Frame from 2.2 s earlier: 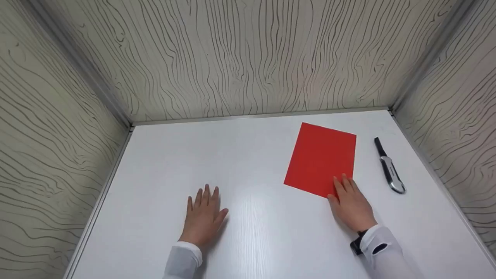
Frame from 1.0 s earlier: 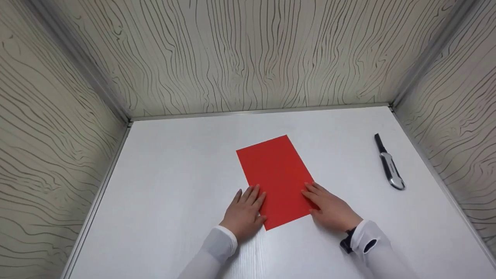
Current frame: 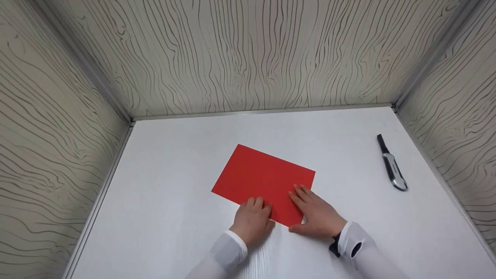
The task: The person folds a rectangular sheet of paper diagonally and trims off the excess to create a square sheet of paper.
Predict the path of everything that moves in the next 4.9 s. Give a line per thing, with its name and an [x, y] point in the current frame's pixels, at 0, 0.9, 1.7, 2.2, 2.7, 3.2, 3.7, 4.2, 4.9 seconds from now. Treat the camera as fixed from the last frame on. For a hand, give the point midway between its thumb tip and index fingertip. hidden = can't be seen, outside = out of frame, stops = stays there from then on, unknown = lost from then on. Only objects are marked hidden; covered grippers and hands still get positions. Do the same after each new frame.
red sheet of paper: [264, 183] [265, 191] [268, 195] [268, 196] [267, 193] [267, 193] [261, 182] stops
left hand: [276, 224] [263, 219] [268, 219] [269, 219] [266, 217] [259, 215] [265, 212] [259, 211] [255, 203]
right hand: [295, 217] [301, 222] [302, 215] [302, 218] [302, 214] [310, 203] [307, 201] [316, 200] [319, 200]

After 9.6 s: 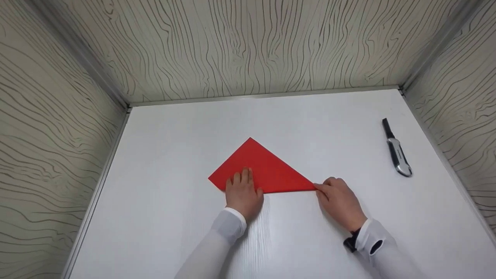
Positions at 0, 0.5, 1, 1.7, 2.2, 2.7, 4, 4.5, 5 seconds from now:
left hand: [262, 189] [263, 190] [262, 190] [262, 189] [262, 190] [262, 189] [270, 213] [271, 213] unknown
right hand: [321, 196] [322, 196] [321, 195] [322, 185] [273, 210] [270, 210] [272, 211] [275, 208] [290, 207]

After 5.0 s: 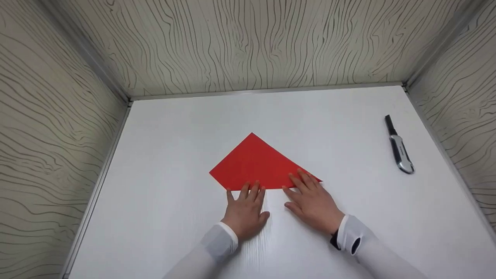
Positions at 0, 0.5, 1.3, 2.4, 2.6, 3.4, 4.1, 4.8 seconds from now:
red sheet of paper: [260, 166] [259, 166] [259, 166] [259, 167] [259, 167] [259, 167] [275, 170] [281, 171]
right hand: [291, 203] [307, 200] [328, 200] [288, 208] [289, 208] [311, 206] [320, 176] [304, 164]

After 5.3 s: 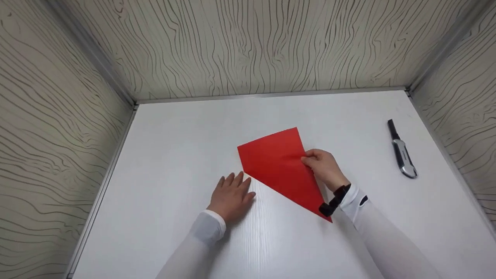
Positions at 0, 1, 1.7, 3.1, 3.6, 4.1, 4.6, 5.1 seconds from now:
red sheet of paper: [284, 167] [281, 154] [283, 155] [286, 163] [288, 168] [296, 183] [292, 183] [288, 185]
left hand: [258, 193] [252, 165] [250, 165] [252, 163] [255, 172] stops
right hand: [308, 164] [314, 157] [318, 159] [320, 160] [320, 162] [320, 162] [320, 164] [319, 166]

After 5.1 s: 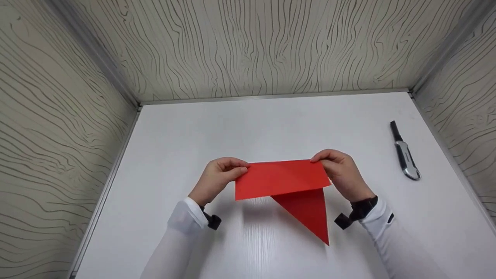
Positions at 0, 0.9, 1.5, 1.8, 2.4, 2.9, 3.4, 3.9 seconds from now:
red sheet of paper: [289, 186] [283, 184] [277, 182] [274, 174] [265, 162] [257, 162] [253, 164] [267, 179]
left hand: [253, 174] [251, 173] [247, 167] [246, 167] [250, 160] [289, 163] [287, 168] [288, 169]
right hand: [320, 167] [314, 165] [311, 169] [312, 167] [303, 163] [293, 165] stops

